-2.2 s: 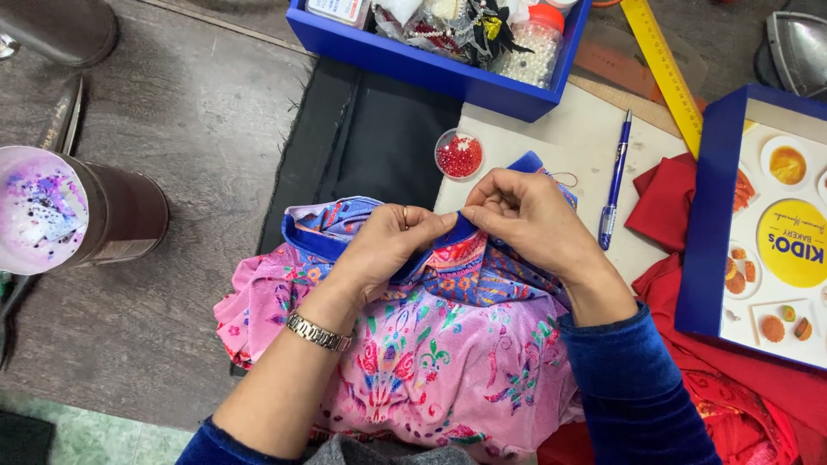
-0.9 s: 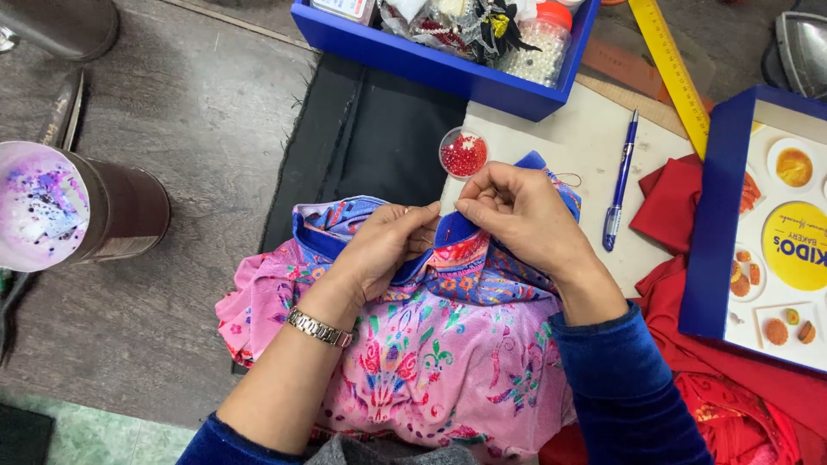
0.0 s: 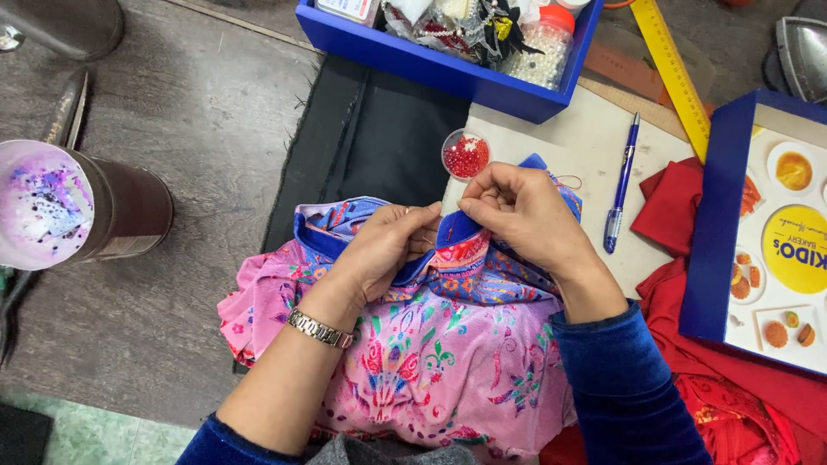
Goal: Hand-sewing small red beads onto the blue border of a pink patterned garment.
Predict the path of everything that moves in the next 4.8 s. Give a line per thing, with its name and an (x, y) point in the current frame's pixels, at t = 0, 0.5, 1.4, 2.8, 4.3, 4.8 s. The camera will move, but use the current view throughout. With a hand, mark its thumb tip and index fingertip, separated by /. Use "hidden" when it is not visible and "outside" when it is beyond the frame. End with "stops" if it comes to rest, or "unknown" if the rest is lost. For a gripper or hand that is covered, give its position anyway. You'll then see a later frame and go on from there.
left hand: (450, 202)/(461, 226) (452, 201)/(463, 226) (454, 200)/(464, 230) (448, 262)/(448, 248) (451, 246)/(456, 239) (437, 238)/(446, 236)

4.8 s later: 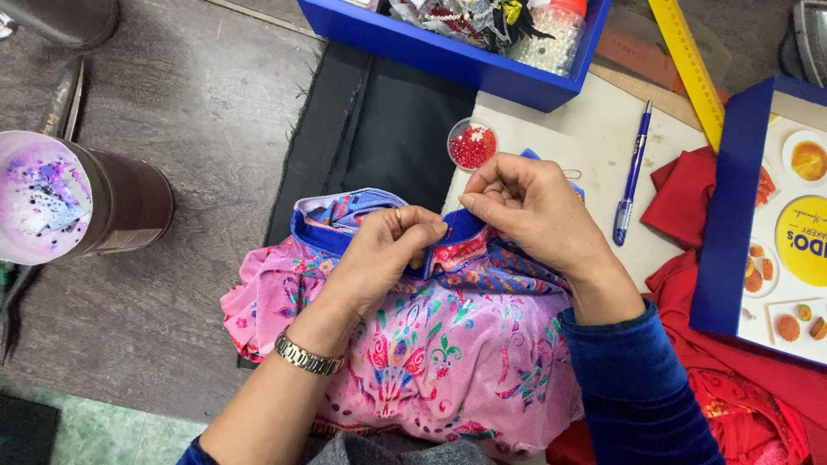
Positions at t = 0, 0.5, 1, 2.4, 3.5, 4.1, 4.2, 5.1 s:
left hand: (440, 230)/(450, 228) (446, 234)/(453, 231) stops
right hand: (466, 207)/(465, 196) (466, 207)/(465, 197) (467, 206)/(466, 195) (480, 247)/(468, 248) (479, 244)/(472, 254) (469, 236)/(468, 246) (466, 235)/(465, 243) (517, 252)/(515, 207)

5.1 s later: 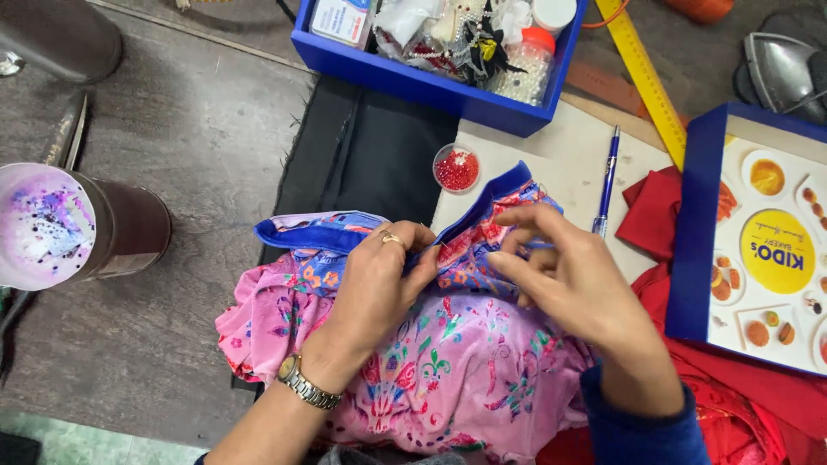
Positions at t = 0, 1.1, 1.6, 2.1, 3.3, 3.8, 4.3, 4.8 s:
sewing needle with red thread: hidden hidden hidden (449, 254) (626, 131) (646, 133) hidden hidden
left hand: (434, 250)/(432, 244) (450, 260)/(441, 266) (441, 269)/(444, 263) (438, 266)/(434, 266) (423, 259)/(433, 249) (413, 255)/(428, 253) (418, 250)/(434, 248) (446, 252)/(456, 247)
right hand: (496, 262)/(494, 221) (454, 220)/(454, 229) (576, 132)/(580, 97) (458, 252)/(453, 255) (640, 116)/(634, 127) (660, 114)/(655, 125) (544, 158)/(527, 134) (460, 231)/(450, 231)

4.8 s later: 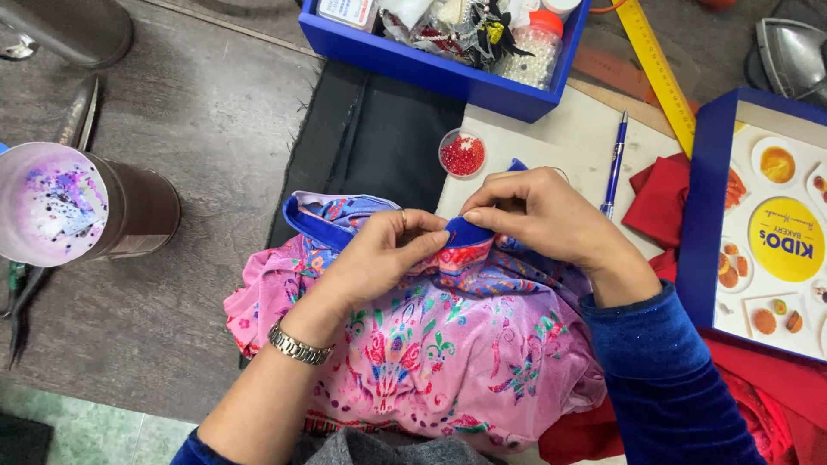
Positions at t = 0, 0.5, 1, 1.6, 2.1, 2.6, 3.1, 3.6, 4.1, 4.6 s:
sewing needle with red thread: hidden hidden (453, 200) (458, 217) (457, 218) (457, 218) hidden hidden hidden hidden
left hand: (452, 237)/(462, 233) (445, 234)/(458, 229) (443, 232)/(455, 230) (447, 235)/(455, 234) (446, 234)/(455, 235) (446, 236)/(455, 237) (457, 252)/(460, 238) stops
right hand: (466, 216)/(456, 216) (503, 158)/(460, 116) (458, 196)/(455, 197) (465, 217)/(455, 220) (463, 222)/(454, 225) (464, 223)/(453, 227) (464, 224)/(452, 226) (464, 224)/(453, 228) (466, 228)/(454, 230) (466, 233)/(455, 234)

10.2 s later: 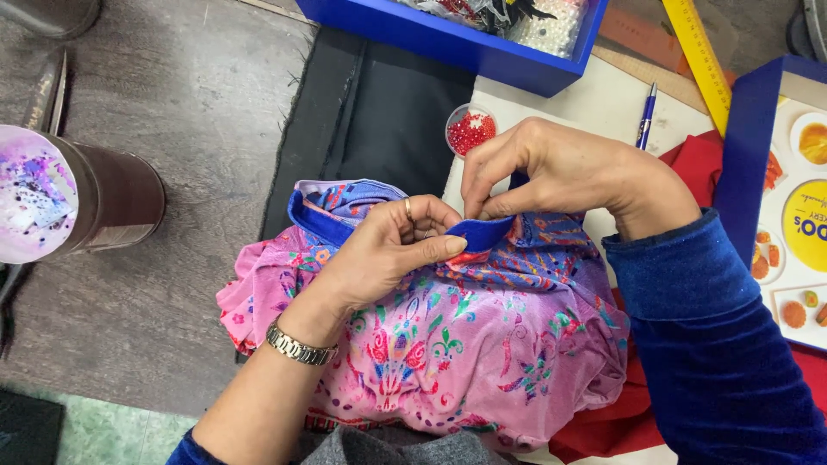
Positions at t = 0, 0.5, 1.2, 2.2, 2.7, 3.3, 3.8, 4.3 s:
sewing needle with red thread: hidden hidden hidden (444, 219) hidden hidden (446, 216) (537, 183)
left hand: (461, 246)/(462, 234) (462, 245)/(463, 233) (461, 246)/(463, 234) (457, 224)/(449, 214) (446, 229)/(438, 222) (443, 221)/(437, 216) (449, 225)/(445, 215) (441, 220)/(438, 212)
right hand: (475, 222)/(467, 227) (478, 225)/(464, 228) (478, 226)/(465, 226) (450, 215)/(446, 210) (613, 172)/(584, 194) (653, 155)/(647, 149) (452, 214)/(456, 204) (539, 192)/(547, 197)

